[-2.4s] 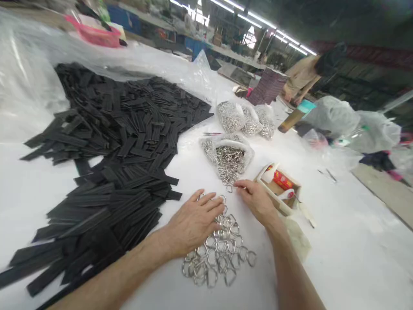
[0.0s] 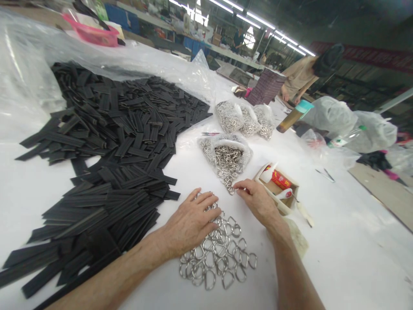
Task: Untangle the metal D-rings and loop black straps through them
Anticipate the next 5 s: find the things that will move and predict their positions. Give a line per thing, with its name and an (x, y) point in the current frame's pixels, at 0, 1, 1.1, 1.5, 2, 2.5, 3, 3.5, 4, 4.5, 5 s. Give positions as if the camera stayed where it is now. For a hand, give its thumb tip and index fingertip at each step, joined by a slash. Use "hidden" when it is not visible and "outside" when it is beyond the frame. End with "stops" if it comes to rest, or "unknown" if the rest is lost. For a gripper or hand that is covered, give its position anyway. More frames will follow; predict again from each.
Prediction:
silver metal D-ring: (231, 189) (229, 192) (228, 192) (224, 207) (230, 207) (230, 207) (230, 207) (230, 207) (230, 207) hidden hidden
silver metal D-ring: hidden hidden hidden hidden (226, 182) (229, 189) (226, 184) (225, 185) (223, 190) (221, 207) hidden
left hand: (217, 224)/(220, 216) (218, 226)/(221, 209) (219, 225)/(221, 209) (220, 224)/(224, 200) (220, 227)/(221, 211) (220, 227)/(222, 210) (220, 227)/(222, 210) (219, 227)/(221, 211) (220, 227)/(222, 211) (220, 226)/(224, 202) (219, 227)/(222, 214)
right hand: (239, 190)/(231, 190) (234, 194)/(227, 193) (235, 196)/(229, 197) (233, 205)/(222, 208) (235, 190)/(225, 181) (237, 191)/(232, 191) (230, 186)/(226, 187) (227, 188)/(221, 190) (228, 188)/(219, 188) (228, 207)/(216, 207) (242, 188)/(237, 187)

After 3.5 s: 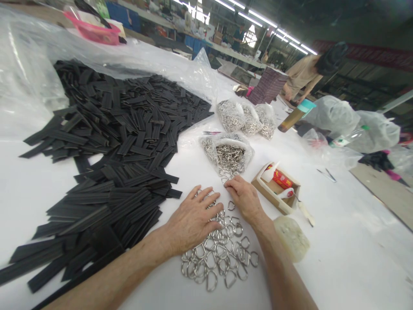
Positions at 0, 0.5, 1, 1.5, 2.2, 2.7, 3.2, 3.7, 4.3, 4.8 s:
silver metal D-ring: (226, 184) (224, 189) (222, 206) hidden hidden hidden hidden hidden hidden hidden
silver metal D-ring: hidden hidden (235, 184) (236, 185) (234, 185) (224, 207) hidden hidden hidden hidden
silver metal D-ring: hidden hidden hidden hidden (229, 182) (229, 182) (231, 183) (219, 205) hidden hidden
left hand: (221, 225)/(223, 210) (221, 226)/(223, 209) (222, 225)/(226, 201) (220, 226)/(224, 213) unknown
right hand: (228, 187)/(223, 189) (229, 187)/(220, 187) (230, 205)/(218, 205) (243, 187)/(239, 186) (241, 187)/(233, 187) (234, 213)/(224, 215) (238, 187)/(229, 185) (222, 206)/(215, 212) (240, 172)/(230, 169) (236, 156)/(240, 151)

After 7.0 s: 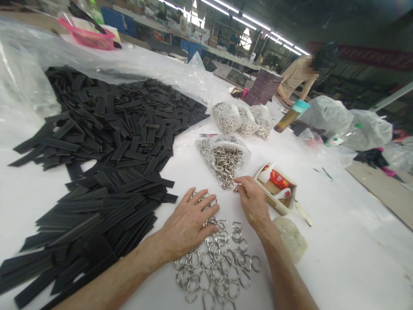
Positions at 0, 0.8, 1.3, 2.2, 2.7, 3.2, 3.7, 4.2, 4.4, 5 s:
silver metal D-ring: (236, 188) (233, 199) (233, 204) hidden hidden hidden hidden hidden hidden hidden
silver metal D-ring: hidden hidden hidden (225, 186) (225, 197) (221, 210) (221, 210) hidden hidden hidden
silver metal D-ring: hidden hidden hidden hidden hidden hidden (223, 192) (224, 196) (223, 208) (226, 212)
left hand: (217, 228)/(220, 210) (217, 228)/(220, 210) (217, 229)/(220, 207) (217, 226)/(218, 218) (215, 226)/(220, 206) (216, 226)/(219, 213) stops
right hand: (240, 188)/(230, 182) (239, 191)/(228, 187) (241, 203)/(229, 194) (232, 192)/(223, 190) (236, 200)/(225, 201) (232, 194)/(224, 190) (234, 193)/(223, 193) (233, 196)/(221, 196) (235, 207)/(224, 208) (234, 192)/(225, 189)

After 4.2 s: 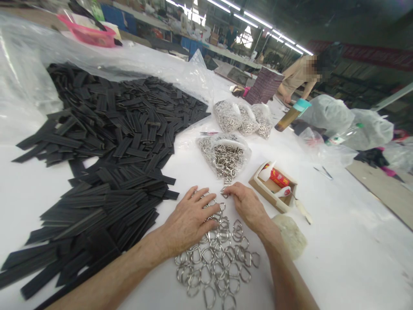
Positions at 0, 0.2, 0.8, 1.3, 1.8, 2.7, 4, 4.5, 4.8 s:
silver metal D-ring: (225, 193) (223, 205) (226, 209) (226, 209) hidden hidden hidden hidden hidden
silver metal D-ring: hidden hidden (227, 185) (227, 193) (226, 200) hidden hidden hidden hidden
silver metal D-ring: hidden hidden hidden hidden (225, 190) (222, 191) (221, 209) hidden hidden
silver metal D-ring: hidden hidden hidden hidden hidden hidden hidden (231, 191) (225, 196)
left hand: (216, 223)/(220, 212) (217, 223)/(220, 210) (217, 222)/(219, 212) (217, 223)/(219, 212) (217, 223)/(219, 210) (216, 218)/(218, 202) (212, 211)/(216, 203) unknown
right hand: (233, 194)/(222, 194) (235, 204)/(225, 205) (234, 190)/(225, 187) (235, 196)/(225, 196) (235, 201)/(224, 203) (230, 194)/(224, 192) (238, 190)/(224, 180) (235, 191)/(229, 190) (229, 194)/(223, 196)

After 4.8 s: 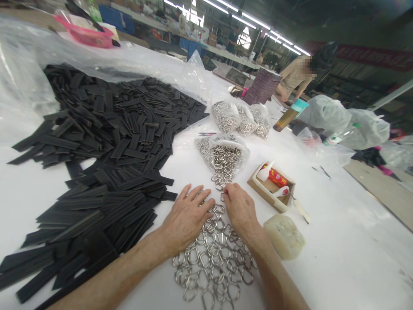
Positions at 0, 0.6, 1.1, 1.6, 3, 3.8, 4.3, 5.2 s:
silver metal D-ring: hidden hidden hidden hidden (227, 189) (217, 196) hidden hidden
silver metal D-ring: hidden hidden hidden hidden hidden (220, 182) (220, 191) hidden
right hand: (227, 194)/(222, 196) (226, 190)/(222, 186) (224, 192)/(219, 195) (228, 196)/(224, 197) (236, 194)/(224, 189) (230, 191)/(219, 185) (228, 195)/(219, 193) (226, 196)/(213, 191)

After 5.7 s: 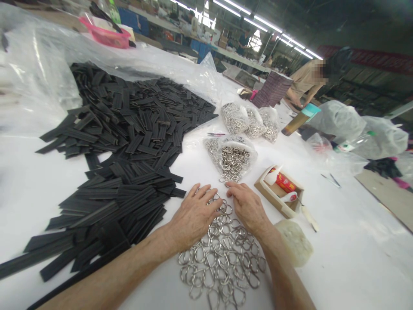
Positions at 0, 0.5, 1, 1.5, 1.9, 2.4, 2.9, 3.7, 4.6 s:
silver metal D-ring: hidden hidden hidden (226, 182) (225, 190) (226, 191) hidden hidden hidden
silver metal D-ring: hidden hidden hidden hidden hidden (231, 186) (229, 193) (224, 206) hidden
right hand: (235, 196)/(225, 198) (236, 193)/(223, 187) (234, 193)/(222, 189) (234, 192)/(223, 191) (235, 193)/(226, 196) (236, 191)/(225, 186) (238, 192)/(226, 190) (231, 210)/(224, 212) (240, 194)/(229, 190)

